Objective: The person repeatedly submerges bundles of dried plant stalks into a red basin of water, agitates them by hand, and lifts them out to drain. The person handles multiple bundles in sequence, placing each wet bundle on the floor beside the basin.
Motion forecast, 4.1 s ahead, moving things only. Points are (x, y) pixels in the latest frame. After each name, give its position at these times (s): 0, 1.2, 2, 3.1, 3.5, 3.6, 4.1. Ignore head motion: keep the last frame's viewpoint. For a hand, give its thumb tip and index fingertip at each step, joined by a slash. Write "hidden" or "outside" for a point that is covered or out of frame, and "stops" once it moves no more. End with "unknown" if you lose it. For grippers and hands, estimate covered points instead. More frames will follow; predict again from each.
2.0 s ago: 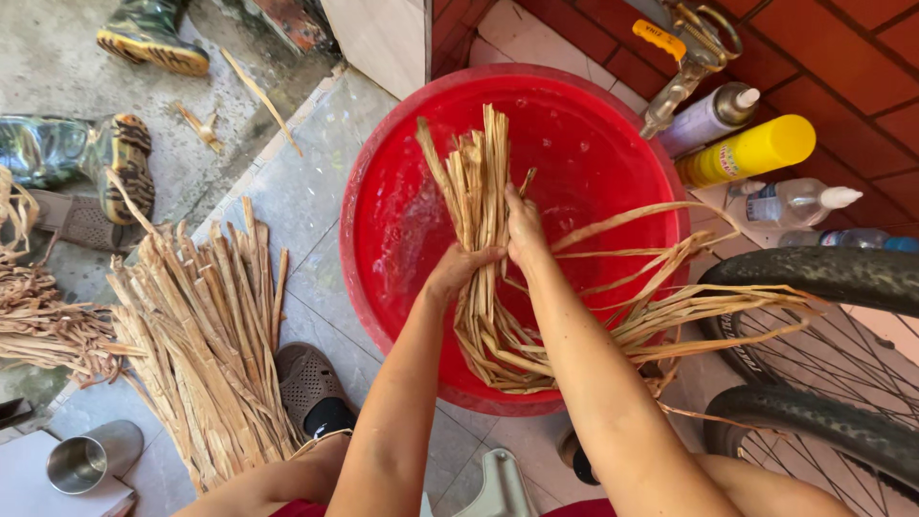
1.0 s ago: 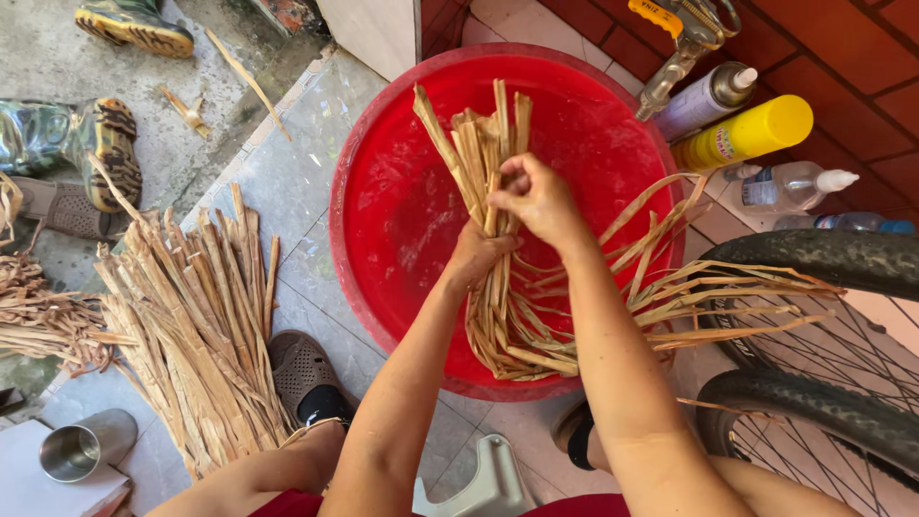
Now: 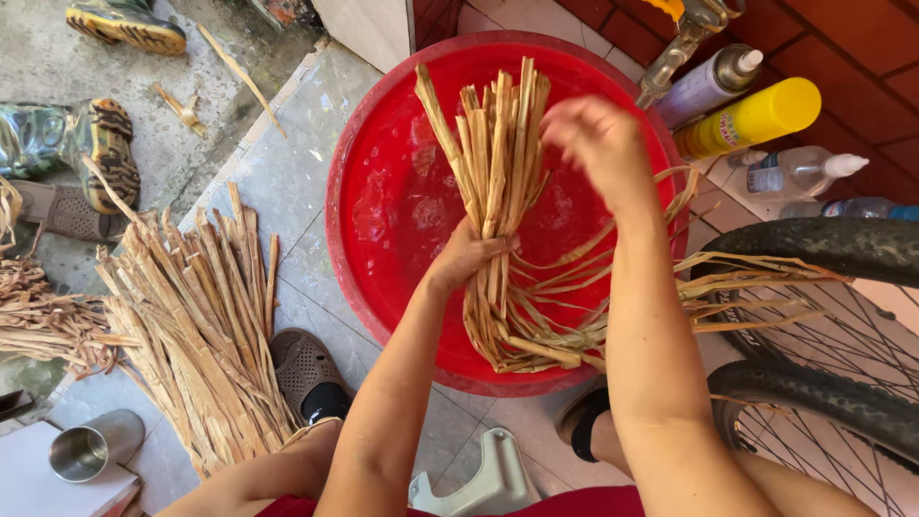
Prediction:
left hand: (521, 242)/(511, 210) (490, 234)/(482, 210) (522, 235)/(484, 185) (481, 213)/(478, 211) (447, 185)/(442, 184) (441, 140)/(432, 140) (471, 185)/(451, 182)
right hand: (546, 128)/(543, 122) (526, 199)/(521, 202) (516, 160)/(520, 160) (535, 184)/(516, 179) (525, 192)/(509, 187) (525, 193)/(509, 187) (514, 199)/(498, 194)

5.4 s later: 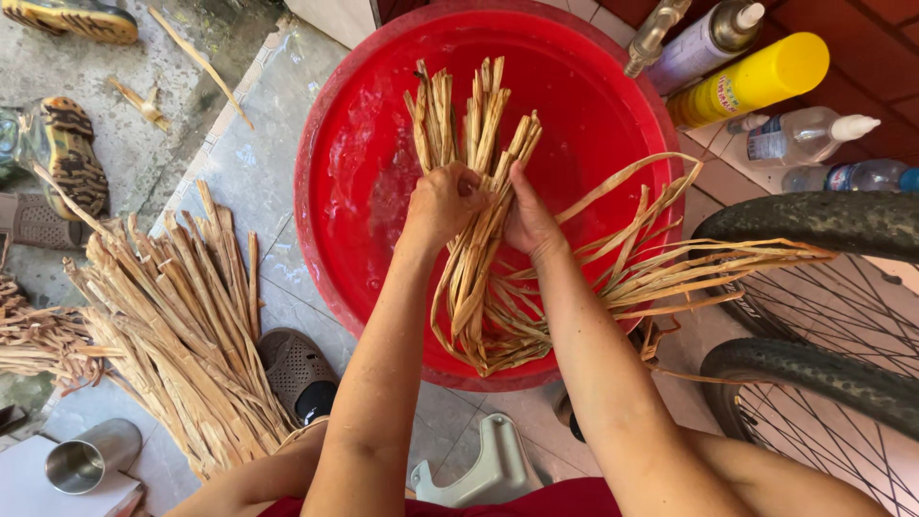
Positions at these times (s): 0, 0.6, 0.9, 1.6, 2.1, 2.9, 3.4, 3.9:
bundle of dried plant stalks: (471, 266) (476, 256) (474, 257) (473, 265) (468, 255) (491, 260) (484, 203) (472, 73)
left hand: (489, 197)/(472, 185) (426, 95)/(429, 101) (468, 146)/(442, 137) (472, 198)/(466, 195) (441, 156)/(382, 122) (509, 254)/(499, 234) (516, 172)/(511, 150) outside
right hand: (521, 162)/(476, 166) (497, 169)/(476, 167) (491, 172)/(475, 168) (495, 168)/(479, 173) (487, 175)/(474, 166) (469, 200)/(471, 181) (475, 140)/(467, 104) (480, 158)/(486, 119)

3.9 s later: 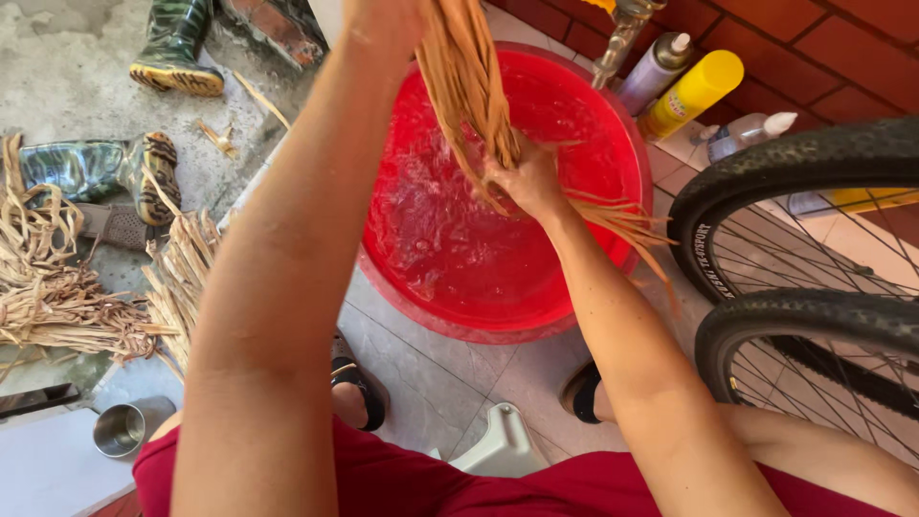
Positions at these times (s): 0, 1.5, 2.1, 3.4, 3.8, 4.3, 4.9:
bundle of dried plant stalks: (477, 93) (290, 197) (261, 220) (297, 235) stops
bundle of dried plant stalks: hidden hidden hidden hidden (246, 379) (209, 397) outside
left hand: outside (311, 206)/(314, 185) (283, 247)/(300, 233) (302, 361)/(258, 372) (292, 361)/(245, 365) (217, 375)/(212, 362) outside
right hand: (485, 165)/(490, 135) (531, 251)/(520, 239) (529, 259)/(517, 247) (529, 238)/(517, 232) (524, 246)/(515, 241) (519, 246)/(509, 239) (503, 235)/(500, 225)

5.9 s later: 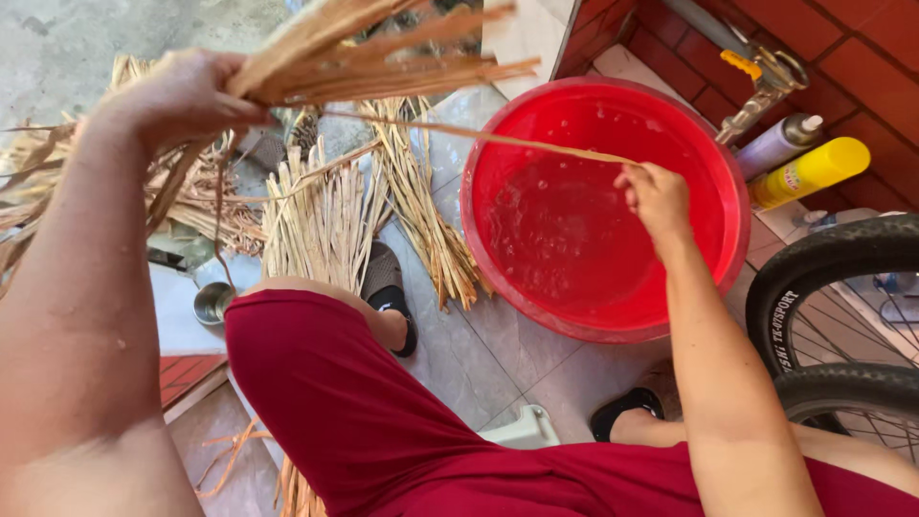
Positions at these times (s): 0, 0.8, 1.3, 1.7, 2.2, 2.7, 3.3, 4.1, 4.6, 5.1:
bundle of dried plant stalks: (237, 93) (481, 122) (595, 136) (522, 231) (533, 276) (532, 282) (590, 230) (574, 247) (580, 309) (617, 288)
single dried plant stalk: (538, 145) (650, 169) (621, 224) (597, 272) hidden hidden hidden hidden hidden hidden
left hand: (268, 122)/(267, 93) (371, 221)/(371, 212) (589, 132)/(596, 119) (559, 230)/(557, 219) (558, 285)/(563, 272) (565, 302)/(579, 271) (626, 254)/(626, 224) (548, 230)/(547, 204) (524, 300)/(532, 281) (547, 250)/(565, 212)
right hand: (628, 166)/(618, 185) (660, 177)/(657, 157) (648, 195)/(634, 198) (631, 233)/(621, 227) (600, 226)/(591, 231) (607, 238)/(602, 235) (692, 186)/(694, 187) (632, 185)/(640, 179) (589, 238)/(591, 237) (637, 222)/(631, 225)

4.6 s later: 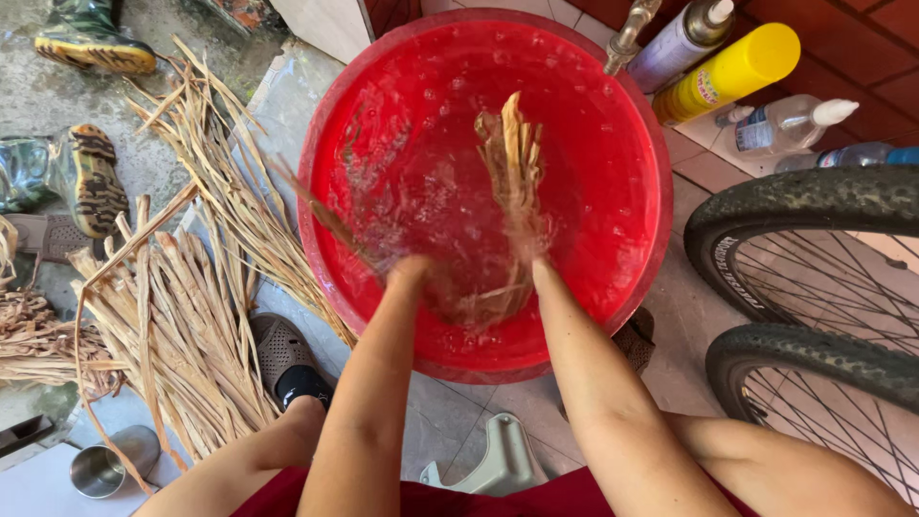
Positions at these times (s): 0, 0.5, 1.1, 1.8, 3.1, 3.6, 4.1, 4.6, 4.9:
bundle of dried plant stalks: (510, 280) (536, 268) (526, 265) (513, 261) (514, 263) (493, 255) (500, 268) stops
left hand: (449, 292)/(451, 260) (446, 248)/(453, 186) (463, 261)/(480, 182) (474, 153)/(492, 163) (476, 176)/(485, 174) (467, 173)/(496, 178) (523, 227)/(507, 196) (517, 212)/(500, 184) (500, 206)/(494, 177)
right hand: (493, 201)/(496, 195) (535, 183)/(530, 184) (510, 189)/(507, 190) (489, 216)/(482, 208) (505, 160)/(515, 152) (474, 163)/(483, 145) (525, 138)/(543, 105) (515, 125)/(519, 111) (469, 195)/(493, 174)

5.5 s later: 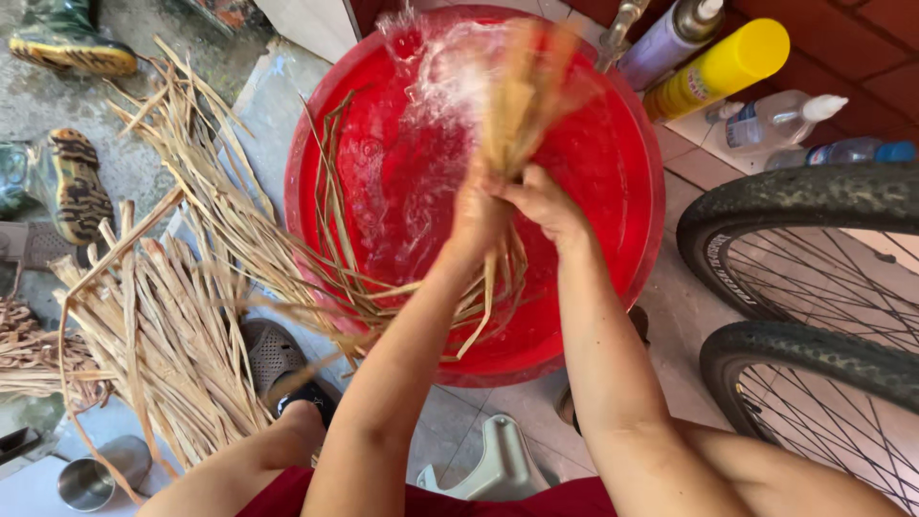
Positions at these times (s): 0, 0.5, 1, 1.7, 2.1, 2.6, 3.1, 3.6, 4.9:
bundle of dried plant stalks: (497, 251) (549, 159) (486, 227) (446, 226) (494, 237) (491, 242) (471, 240) (485, 240) (534, 277)
left hand: (501, 167)/(497, 138) (563, 249)/(568, 246) (456, 173)/(456, 170) (434, 174)/(466, 168) (461, 182)/(491, 185) (472, 204)/(486, 210) (411, 160)/(451, 171) (481, 210)/(490, 208) (426, 182)/(392, 138)
right hand: (497, 166)/(497, 149) (677, 63)/(703, 36) (522, 176)/(533, 151) (442, 216)/(449, 185) (480, 167)/(492, 182) (493, 186)/(501, 199) (461, 198)/(461, 182) (476, 174)/(489, 190) (545, 176)/(548, 173)

